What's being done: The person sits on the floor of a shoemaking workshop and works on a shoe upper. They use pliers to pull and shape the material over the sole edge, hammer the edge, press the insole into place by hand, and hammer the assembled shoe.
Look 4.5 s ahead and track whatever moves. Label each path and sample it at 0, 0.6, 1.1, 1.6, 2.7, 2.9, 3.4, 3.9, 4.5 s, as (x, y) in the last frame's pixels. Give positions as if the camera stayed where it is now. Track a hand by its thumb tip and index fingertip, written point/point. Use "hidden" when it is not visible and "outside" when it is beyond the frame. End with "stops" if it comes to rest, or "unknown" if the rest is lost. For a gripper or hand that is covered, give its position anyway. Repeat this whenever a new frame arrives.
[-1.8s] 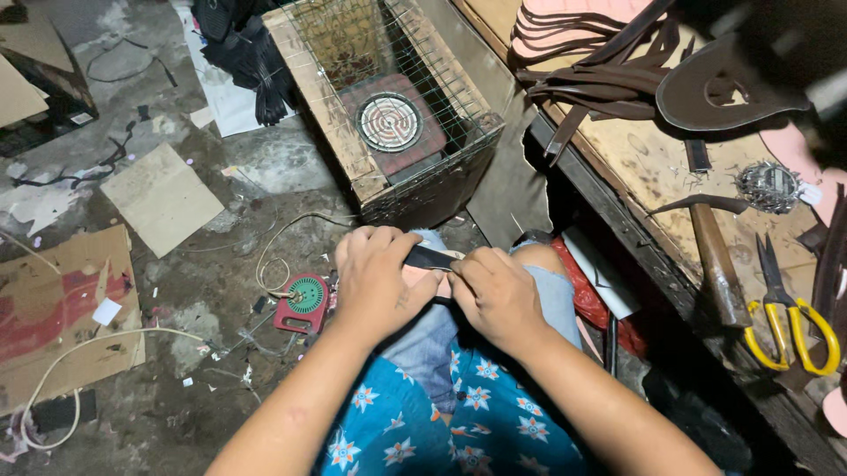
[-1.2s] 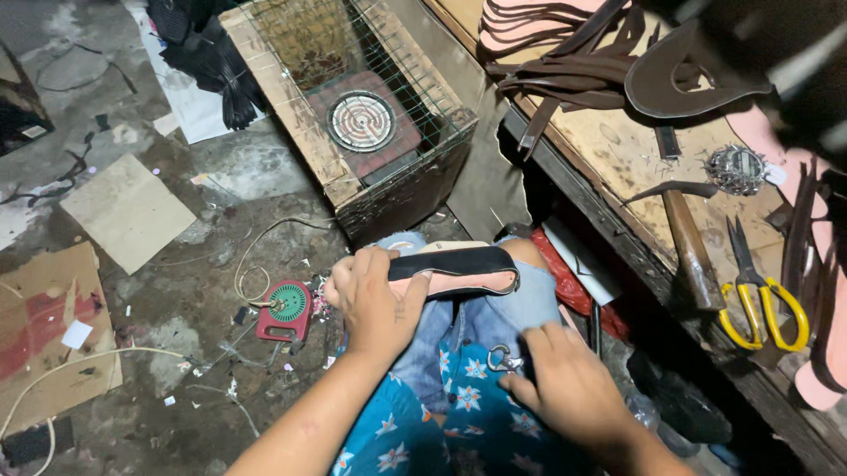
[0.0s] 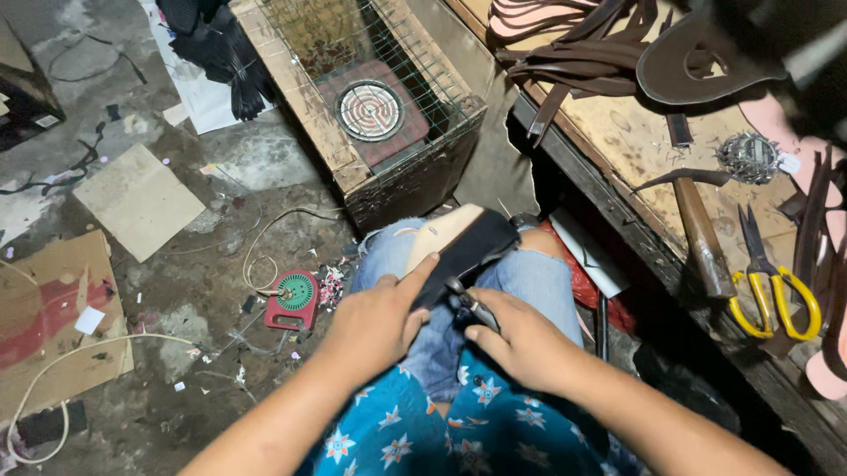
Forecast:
black shoe on a wooden last: (453, 254) (459, 265) (451, 257) (456, 252) (464, 255) (464, 253) (466, 251) stops
metal pincer pliers: (478, 312) (466, 310) (450, 301) (451, 306) (474, 297) (473, 295) (496, 325) (488, 279) (501, 302)
left hand: (423, 323)/(428, 258) (433, 318)/(444, 267) (426, 305)/(438, 249) (431, 288)/(441, 252) (439, 298)/(454, 259) (441, 293)/(454, 258) (447, 288)/(462, 253) (462, 273)/(466, 235) (464, 261)/(456, 232)
right hand: (471, 334)/(468, 296) (475, 335)/(472, 301) (452, 311)/(453, 285) (464, 324)/(466, 305) (488, 318)/(496, 305) (492, 319)/(491, 307) (474, 320)/(455, 308) (498, 297)/(497, 277) (510, 321)/(505, 302)

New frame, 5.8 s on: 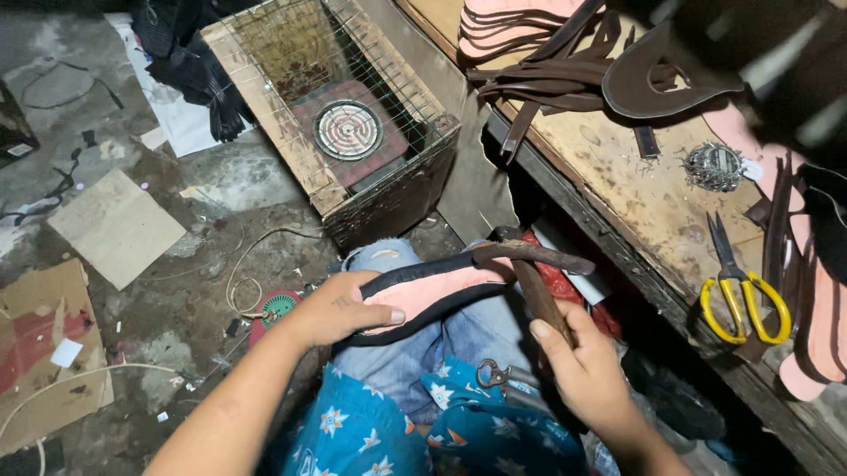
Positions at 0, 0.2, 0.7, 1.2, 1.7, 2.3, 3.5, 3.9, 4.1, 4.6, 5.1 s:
black shoe on a wooden last: (423, 294) (422, 295) (418, 294) (420, 290) (416, 281) (427, 273) (417, 321) (447, 325) (423, 340) (363, 328) (368, 328)
metal pincer pliers: (524, 389) (524, 389) (524, 389) (524, 389) (524, 389) (524, 389) (524, 388) (513, 376) stops
wooden-handled hammer: (540, 299) (515, 306) (460, 322) (482, 338) (485, 277) (576, 253) (678, 242) (678, 242) (678, 242) (670, 226) (534, 277)
left hand: (396, 320)/(402, 304) (399, 320)/(406, 303) (400, 318)/(408, 301) (400, 317)/(404, 301) (392, 310)/(390, 265) (408, 311)/(416, 243) (381, 290)/(451, 296) (441, 352)/(453, 279) (416, 326)/(425, 284) (298, 253)/(325, 251) (341, 251)/(355, 271)
right hand: (542, 333)/(544, 315) (521, 330)/(535, 315) (458, 346)/(472, 311) (456, 351)/(462, 314) (498, 313)/(508, 256) (584, 285)/(590, 238) (525, 395)/(530, 380) (504, 321)/(502, 290) (452, 299)/(453, 299) (623, 261)/(665, 202) (531, 309)/(538, 286)

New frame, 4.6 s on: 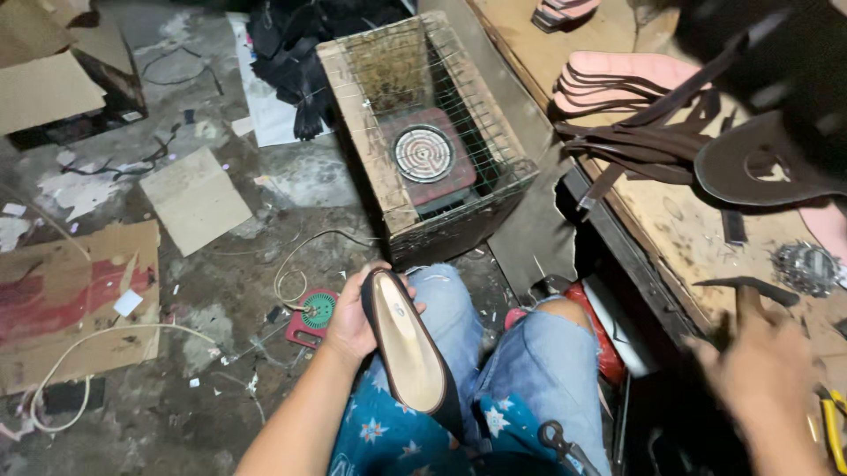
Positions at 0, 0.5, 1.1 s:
wooden-handled hammer: (752, 320) (592, 339) (487, 337)
left hand: (365, 265)/(390, 267) (408, 272)/(415, 294) (393, 261)/(396, 285)
right hand: (688, 343)/(747, 291) (580, 370)/(590, 347) (485, 365)/(493, 345)

